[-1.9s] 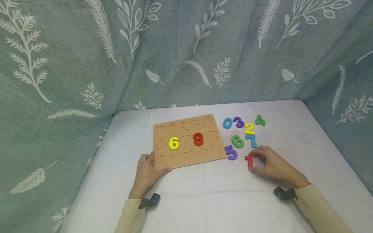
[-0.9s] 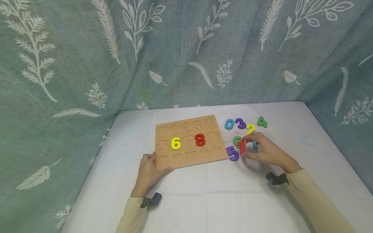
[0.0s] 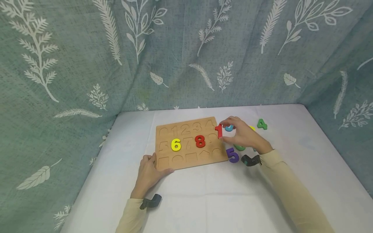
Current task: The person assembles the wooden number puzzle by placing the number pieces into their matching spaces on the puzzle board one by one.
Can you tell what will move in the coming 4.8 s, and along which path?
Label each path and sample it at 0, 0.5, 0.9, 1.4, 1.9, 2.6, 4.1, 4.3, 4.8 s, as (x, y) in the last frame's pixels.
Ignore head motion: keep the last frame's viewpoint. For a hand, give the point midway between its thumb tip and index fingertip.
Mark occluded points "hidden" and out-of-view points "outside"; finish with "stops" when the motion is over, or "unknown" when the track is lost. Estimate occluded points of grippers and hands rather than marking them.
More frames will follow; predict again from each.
red wooden number 1: (220, 131) (210, 126) (202, 122) (192, 120) (185, 121) (178, 126) (174, 129) stops
right hand: (212, 132) (203, 127) (194, 123) (185, 122) (178, 123) (171, 127) (167, 131) (167, 131) (167, 124)

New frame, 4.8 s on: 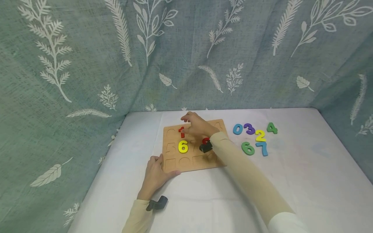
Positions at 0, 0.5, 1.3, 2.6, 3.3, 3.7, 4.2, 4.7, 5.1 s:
right hand: (175, 125) (182, 119) (225, 122) (266, 134) (260, 144) (258, 147) stops

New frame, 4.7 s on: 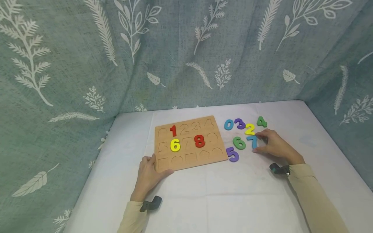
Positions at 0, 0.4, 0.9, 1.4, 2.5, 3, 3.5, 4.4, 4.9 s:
blue wooden number 7: (254, 141) (253, 141) (254, 141) (255, 139) (250, 132) (244, 129) (236, 126) (216, 124) (207, 125)
right hand: (247, 143) (246, 142) (247, 142) (247, 141) (243, 134) (237, 131) (229, 128) (209, 126) (200, 127)

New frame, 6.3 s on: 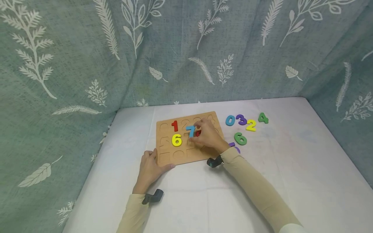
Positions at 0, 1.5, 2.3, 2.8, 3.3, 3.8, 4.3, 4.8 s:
right hand: (184, 134) (182, 138) (182, 138) (182, 139) (182, 139) (184, 128) (208, 119) (241, 118)

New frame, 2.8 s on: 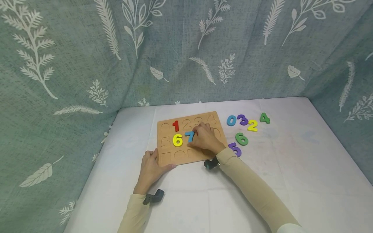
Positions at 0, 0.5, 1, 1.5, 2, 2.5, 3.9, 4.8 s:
yellow wooden number 2: (252, 125) (252, 125) (252, 125) (252, 125) (252, 125) (253, 125) (253, 125) (243, 117)
right hand: (183, 139) (183, 139) (185, 128) (209, 119) (242, 118) (249, 124) (246, 127) (236, 119)

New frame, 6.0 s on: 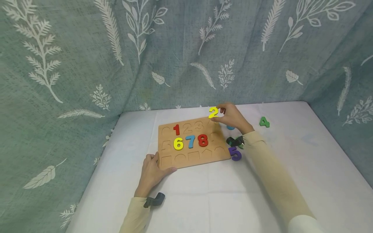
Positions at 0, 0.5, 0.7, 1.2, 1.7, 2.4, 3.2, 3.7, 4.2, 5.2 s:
yellow wooden number 2: (213, 112) (203, 114) (200, 115) (193, 118) (189, 123) (187, 126) stops
right hand: (206, 114) (196, 115) (193, 116) (186, 119) (181, 125) (180, 127) (180, 128) (182, 123) (194, 111) (252, 104)

